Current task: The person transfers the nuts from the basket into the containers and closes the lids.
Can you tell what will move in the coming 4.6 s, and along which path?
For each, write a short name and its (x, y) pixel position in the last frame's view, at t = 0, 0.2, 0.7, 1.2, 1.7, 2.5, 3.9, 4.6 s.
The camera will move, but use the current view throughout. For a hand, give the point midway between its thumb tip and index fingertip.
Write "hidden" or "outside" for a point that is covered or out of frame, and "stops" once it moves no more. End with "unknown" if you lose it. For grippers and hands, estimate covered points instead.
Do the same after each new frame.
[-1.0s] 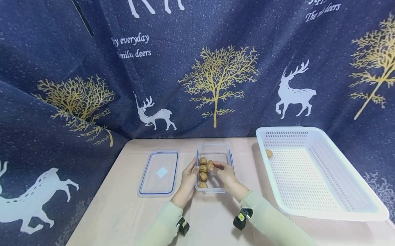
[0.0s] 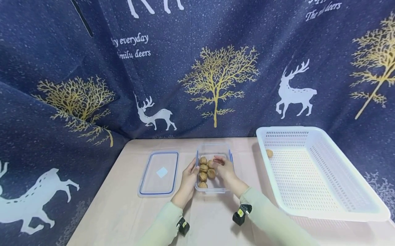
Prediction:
right hand: (212, 161) (214, 155) (219, 143) (229, 131) (241, 122) (270, 119) (272, 143) (265, 155)

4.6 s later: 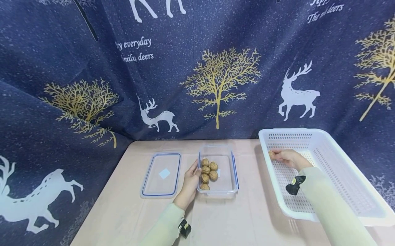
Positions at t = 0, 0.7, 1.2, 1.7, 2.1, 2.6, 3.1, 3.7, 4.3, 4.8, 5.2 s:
brown walnut: (272, 155) (274, 150) (274, 143) (273, 135) (272, 130) (260, 128) (244, 131) (231, 143) (220, 157) (215, 166) (214, 171)
right hand: (268, 157) (272, 150) (274, 143) (272, 133) (273, 129) (262, 127) (246, 131) (233, 142) (221, 157) (216, 166) (214, 171)

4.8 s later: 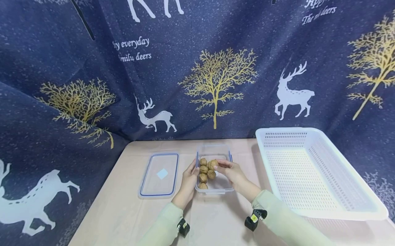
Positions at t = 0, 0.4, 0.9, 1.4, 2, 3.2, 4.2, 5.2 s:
brown walnut: (214, 165) (212, 170) (211, 174) (210, 177) (216, 184) stops
left hand: (196, 164) (196, 165) (197, 165) (197, 165) (197, 164) (171, 160) (146, 173) (144, 171)
right hand: (214, 165) (212, 171) (210, 175) (210, 177) (211, 173) (184, 163) (173, 183) (173, 179)

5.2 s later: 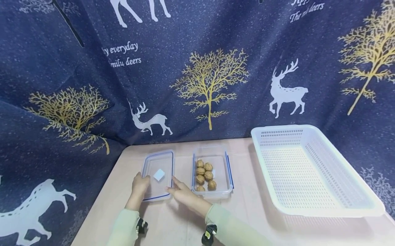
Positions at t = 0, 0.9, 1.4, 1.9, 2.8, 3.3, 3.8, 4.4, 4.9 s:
clear plastic lid with blue rim: (157, 176) (162, 160) (174, 155) (186, 154) (205, 146) (205, 143) (206, 141) (208, 148) (209, 155)
left hand: (140, 175) (143, 160) (156, 155) (168, 154) (185, 148) (185, 146) (183, 146) (183, 150) (187, 157)
right hand: (168, 182) (176, 169) (190, 164) (205, 161) (224, 146) (223, 143) (229, 141) (231, 143) (227, 148)

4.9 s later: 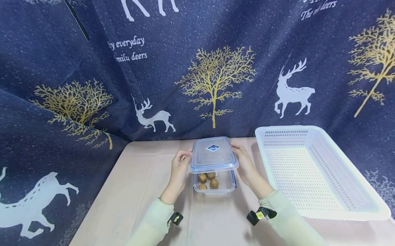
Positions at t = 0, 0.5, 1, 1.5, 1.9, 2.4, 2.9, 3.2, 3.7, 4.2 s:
clear plastic lid with blue rim: (214, 154) (213, 158) (214, 162) (214, 166) (214, 167) (214, 167) (213, 167) (213, 167) (214, 167) hidden
left hand: (191, 155) (193, 155) (196, 158) (197, 161) (196, 161) stops
right hand: (232, 147) (231, 150) (230, 155) (230, 158) (229, 159) (230, 160) (234, 163) (235, 162) (230, 163) unknown

